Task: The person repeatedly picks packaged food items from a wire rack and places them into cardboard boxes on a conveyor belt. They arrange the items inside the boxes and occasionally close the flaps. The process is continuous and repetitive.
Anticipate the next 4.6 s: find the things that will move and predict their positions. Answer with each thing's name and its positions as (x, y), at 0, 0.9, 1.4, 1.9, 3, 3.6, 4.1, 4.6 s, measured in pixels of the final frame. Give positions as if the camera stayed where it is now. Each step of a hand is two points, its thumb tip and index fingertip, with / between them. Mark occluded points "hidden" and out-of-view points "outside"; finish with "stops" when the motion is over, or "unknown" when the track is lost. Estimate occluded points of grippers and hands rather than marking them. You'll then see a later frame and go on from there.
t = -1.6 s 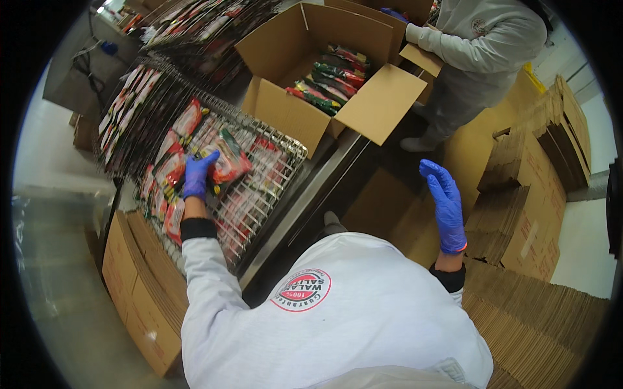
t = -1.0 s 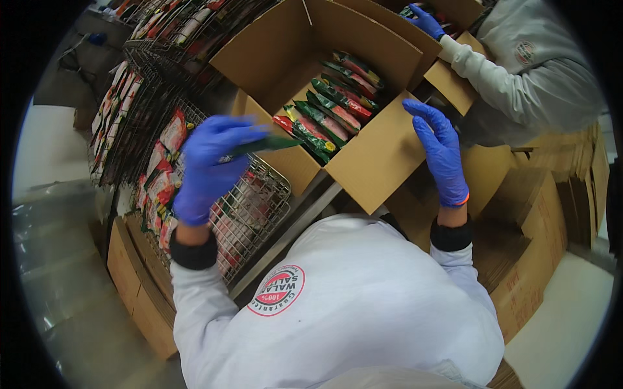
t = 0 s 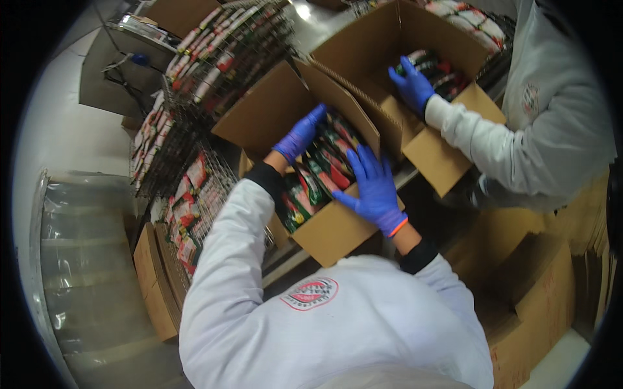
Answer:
bunch of red and green food packets: hidden (184, 262) (184, 262) (184, 262) (199, 245) (200, 244) (193, 222) (195, 230)
left hand: (321, 108)/(331, 113) (319, 152)/(313, 139) (341, 142)/(325, 116) (224, 220)/(215, 208) (203, 251)/(186, 231) (201, 252)/(193, 231) (199, 228)/(191, 211) (196, 241)/(190, 233)
right hand: (338, 192)/(351, 150) (335, 190)/(337, 159) (337, 184)/(339, 160) (356, 194)/(355, 164) (226, 274)/(210, 261) (270, 269)/(258, 253) (295, 275)/(286, 264) (280, 245)/(268, 234)

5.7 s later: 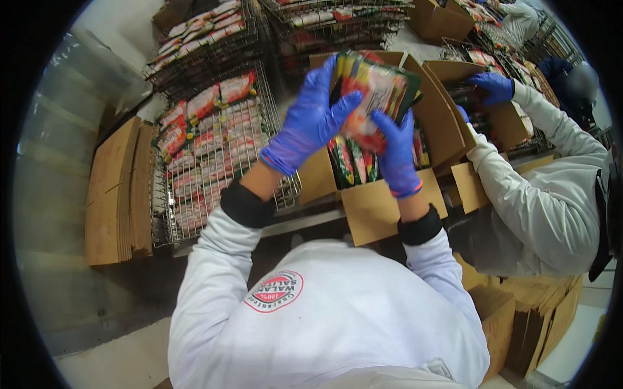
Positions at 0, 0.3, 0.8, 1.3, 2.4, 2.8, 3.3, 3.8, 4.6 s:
bunch of red and green food packets: (373, 97) (345, 104) (347, 120) (325, 117) (325, 117) (325, 117) hidden hidden hidden
bunch of red and green food packets: (173, 140) (173, 140) (181, 136) (181, 135) (208, 119) (202, 134) (383, 111) (339, 108) hidden
red and green food packet: (173, 116) (173, 116) (173, 116) (173, 116) (173, 116) (173, 116) (173, 116) (173, 116) (235, 90)
left hand: (351, 99)/(333, 64) (240, 106)/(229, 89) (190, 133)/(178, 112) (186, 150)/(188, 122) (216, 119)/(217, 94) (207, 119)/(200, 107) (331, 70)/(311, 38) (201, 116)/(196, 112) (236, 97)/(237, 74)
right hand: (373, 114)/(385, 97) (344, 102)/(368, 93) (324, 114)/(352, 107) (407, 167)/(413, 152) (413, 200)/(418, 184) (370, 152)/(377, 124) (383, 94)/(416, 74) (336, 102)/(363, 97) (346, 105)/(372, 105)

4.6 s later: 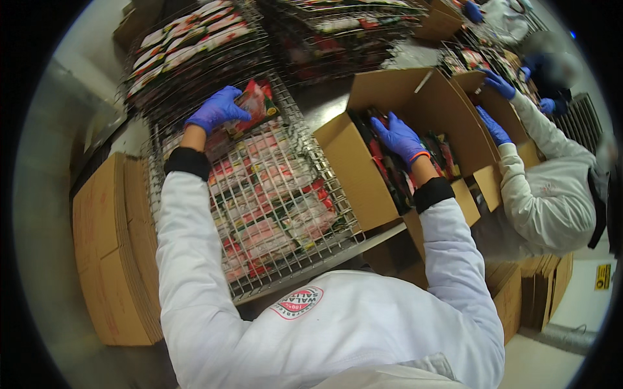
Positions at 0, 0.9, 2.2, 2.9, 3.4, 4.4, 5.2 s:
wire tray: (258, 190) (258, 190) outside hidden hidden hidden hidden
red and green food packet: (243, 109) (357, 150) hidden hidden hidden hidden hidden
red and green food packet: (259, 101) (382, 148) hidden hidden hidden hidden hidden
red and green food packet: hidden hidden (271, 244) (271, 244) (268, 246) (424, 107) hidden
red and green food packet: hidden hidden (309, 218) (309, 218) (309, 218) (293, 173) (406, 119)
left hand: (245, 118)/(239, 91) (353, 163)/(326, 114) (230, 4)/outside (242, 215)/(234, 208) (265, 241)/(254, 210) (260, 185)/(245, 169) (270, 181)/(253, 158)
right hand: (374, 119)/(392, 116) (399, 159)/(390, 125) (463, 119)/(461, 97) (431, 174)/(424, 148) (370, 220)/(367, 189) (406, 102)/(421, 97) (402, 109)/(403, 111)

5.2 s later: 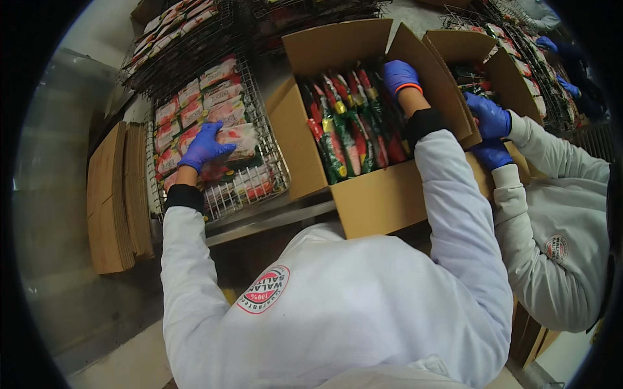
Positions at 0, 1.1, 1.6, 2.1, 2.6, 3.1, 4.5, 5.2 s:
red and green food packet: (237, 142) (338, 88) hidden hidden hidden hidden hidden hidden
red and green food packet: hidden hidden hidden hidden (222, 184) (214, 169) (376, 49) (363, 70)
left hand: (232, 141)/(221, 121) (331, 87)/(345, 83) (382, 84)/(386, 64) (370, 94)/(373, 72) (224, 201)/(218, 165) (222, 188)/(209, 157) (375, 56)/(368, 47) (360, 69)/(360, 68)
right hand: (384, 71)/(388, 73) (375, 95)/(375, 94) (411, 117)/(416, 102) (373, 73)/(375, 60) (357, 76)/(368, 71) (357, 82)/(367, 74) (400, 86)/(398, 88) (374, 69)/(372, 70)

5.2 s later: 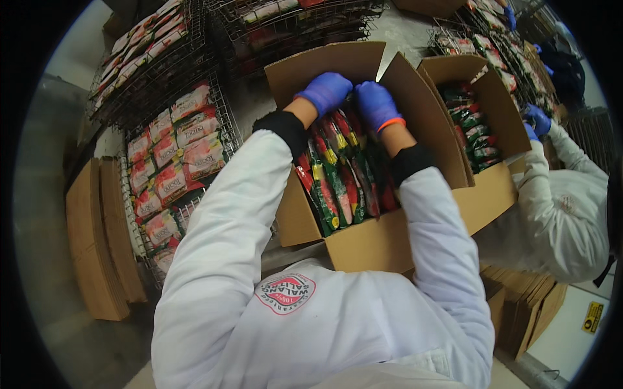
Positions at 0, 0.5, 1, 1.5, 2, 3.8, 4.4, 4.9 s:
open cardboard box of food packets: (355, 156) (355, 156) (355, 156) (355, 156) (355, 156) (364, 152) (363, 152) (373, 136)
red and green food packet: (204, 156) (204, 157) (219, 176) (319, 77) (320, 101) hidden hidden hidden
left hand: (346, 96)/(345, 95) (214, 154)/(207, 123) (226, 187)/(221, 172) (315, 85)/(313, 63) (312, 100)/(308, 99) (313, 206)/(308, 196) (320, 92)/(304, 72) (318, 27)/(322, 15)
right hand: (359, 94)/(357, 94) (289, 110)/(296, 105) (282, 124)/(293, 109) (343, 90)/(351, 94) (318, 95)/(321, 93) (415, 231)/(417, 219) (389, 205)/(391, 202) (405, 197)/(389, 177)

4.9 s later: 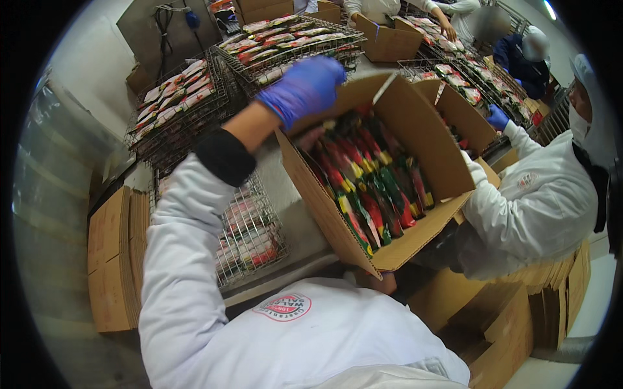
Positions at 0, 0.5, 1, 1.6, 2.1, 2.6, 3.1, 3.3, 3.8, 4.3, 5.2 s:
open cardboard box of food packets: (375, 175) (278, 11) (278, 11) (278, 11) (278, 11) (278, 11) (278, 11) (278, 11) (278, 11) hidden hidden
empty folding cardboard box: (109, 261) (109, 261) (105, 263) (78, 241) (319, 208) (358, 166) (339, 178) (324, 178) (335, 186) (322, 187) (327, 173)
left hand: (332, 88)/(333, 80) (163, 87)/(157, 71) (129, 312)/(112, 312) (65, 328)/(63, 325) (261, 324)/(257, 293) (360, 226)/(365, 200) (424, 141)/(418, 130) (349, 126)/(352, 115) (333, 163)/(321, 165) (305, 139)/(301, 136) (285, 176)/(278, 144)
right hand: (405, 211)/(391, 199) (320, 107)/(315, 105) (350, 181)/(342, 173) (315, 236)/(311, 222) (327, 180)/(316, 164) (411, 170)/(410, 184) (408, 180)/(412, 185) (356, 160)/(360, 158) (347, 192)/(345, 191) (395, 177)/(413, 151) (356, 236)/(358, 220)

